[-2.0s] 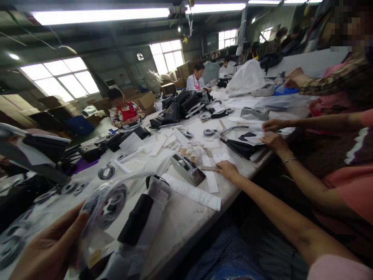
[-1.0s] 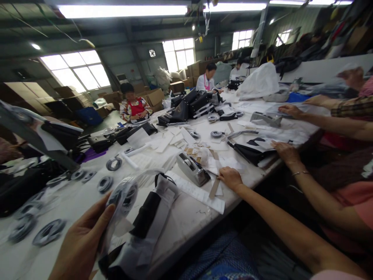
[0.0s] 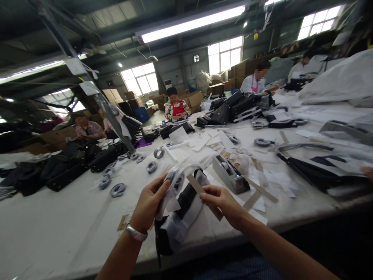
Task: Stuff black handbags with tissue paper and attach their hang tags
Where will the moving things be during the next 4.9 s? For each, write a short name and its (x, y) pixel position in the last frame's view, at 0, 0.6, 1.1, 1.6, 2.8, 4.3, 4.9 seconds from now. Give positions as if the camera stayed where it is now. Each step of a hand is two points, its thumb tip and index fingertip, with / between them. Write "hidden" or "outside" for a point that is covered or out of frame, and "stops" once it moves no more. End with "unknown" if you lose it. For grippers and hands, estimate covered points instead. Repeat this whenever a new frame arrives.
black handbag wrapped in white foam: (181, 212) (179, 219) (177, 219) (180, 219) (181, 218) (189, 209) (185, 204)
coiled strap in clear plastic: (174, 183) (181, 181) (181, 181) (181, 181) (175, 189) (176, 187) (172, 185)
brown and white paper strip: (204, 196) (190, 196) (173, 180) (192, 192) (173, 189) (177, 188) (172, 186)
left hand: (170, 181)/(170, 173) (178, 186)/(178, 176) (177, 186)/(159, 166) (178, 186)/(175, 176) (174, 190)/(177, 184) (181, 195)/(169, 176) (176, 192)/(164, 176)
right hand: (200, 196)/(196, 193) (181, 187)/(177, 189) (180, 182)/(177, 189) (190, 185)/(185, 186) (179, 189)/(176, 191) (210, 175)/(206, 176) (237, 168)/(236, 173)

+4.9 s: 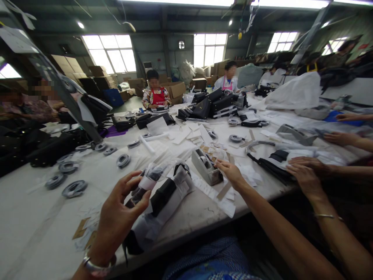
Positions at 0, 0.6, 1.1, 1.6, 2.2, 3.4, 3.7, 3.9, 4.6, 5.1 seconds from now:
black handbag wrapped in white foam: (162, 204) (161, 205) (158, 215) (156, 217) (158, 216) (160, 209) (156, 210) (154, 209) (151, 199) (151, 199)
coiled strap in clear plastic: (147, 183) (147, 183) (155, 182) (158, 184) (155, 185) (164, 187) (167, 182) (165, 194) (134, 178) (134, 178)
brown and white paper strip: (147, 184) (148, 183) (154, 182) (157, 185) (155, 185) (164, 185) (171, 185) (165, 180) (153, 177) hidden
brown hang tag with string: hidden hidden hidden hidden hidden hidden hidden hidden (116, 218) (94, 175)
left hand: (151, 192)/(138, 172) (151, 189)/(138, 171) (155, 192)/(145, 173) (155, 197)/(145, 175) (155, 196)/(149, 179) (150, 203)/(148, 188) (124, 215)/(130, 207) (112, 221)/(117, 216) (114, 201)/(111, 202) (85, 174)/(85, 178)
right hand: (215, 162)/(214, 166) (214, 178)/(216, 182) (163, 190)/(161, 195) (161, 189)/(158, 196) (161, 188)/(157, 187) (160, 187)/(164, 189) (169, 188)/(168, 191) (173, 193)/(171, 184) (173, 219)/(172, 213) (158, 211)/(155, 207)

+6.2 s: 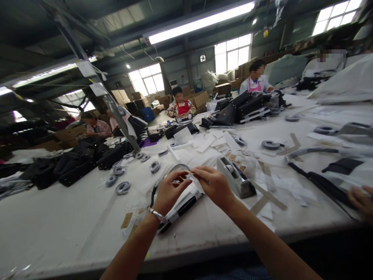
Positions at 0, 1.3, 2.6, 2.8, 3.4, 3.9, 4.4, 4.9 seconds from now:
black handbag wrapped in white foam: (184, 200) (184, 200) hidden hidden (180, 216) (183, 209) (177, 212) (177, 212)
brown hang tag with string: (192, 175) (205, 180) (187, 196) (190, 199) (185, 207) (185, 217) (180, 230) (186, 227)
left hand: (190, 180)/(188, 174) (183, 176)/(187, 174) unknown
right hand: (197, 176)/(190, 171) (209, 181)/(204, 177) (182, 190)/(181, 193) (185, 192)/(185, 197) (178, 200)/(177, 206) (179, 212)/(181, 227) (186, 240)/(173, 224) (198, 234)/(185, 228)

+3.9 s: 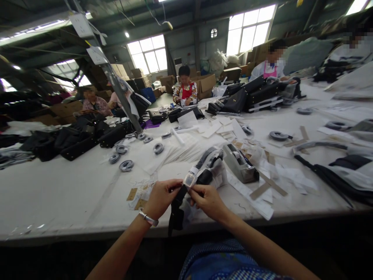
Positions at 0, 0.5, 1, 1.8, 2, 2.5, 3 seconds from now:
brown hang tag with string: (194, 194) (190, 205) (196, 203) (186, 197) (190, 194) (183, 194) (184, 194)
left hand: (183, 189)/(188, 182) (171, 195)/(173, 192) (175, 199)/(173, 186) (174, 191)/(173, 180) (174, 191)/(172, 180) (185, 203)/(178, 174) (186, 206)/(177, 178)
right hand: (188, 190)/(189, 202) (196, 214)/(183, 200) (207, 210)/(194, 204) (190, 204)/(188, 189) (193, 197)/(191, 196) (184, 198)/(180, 187) (184, 199)/(178, 178)

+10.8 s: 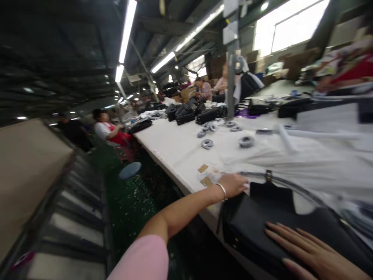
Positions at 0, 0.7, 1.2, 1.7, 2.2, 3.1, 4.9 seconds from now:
left hand: (249, 188)/(245, 186) (270, 265)/(278, 235) (272, 259)/(293, 242) (259, 242)/(290, 246) (234, 230)/(263, 236) (271, 263)/(297, 262) (286, 260)/(298, 258)
right hand: (283, 265)/(263, 235) (326, 216)/(309, 203) (343, 231)/(331, 225) outside/(295, 249) outside/(299, 258) (273, 238)/(281, 244) (266, 147)/(251, 146)

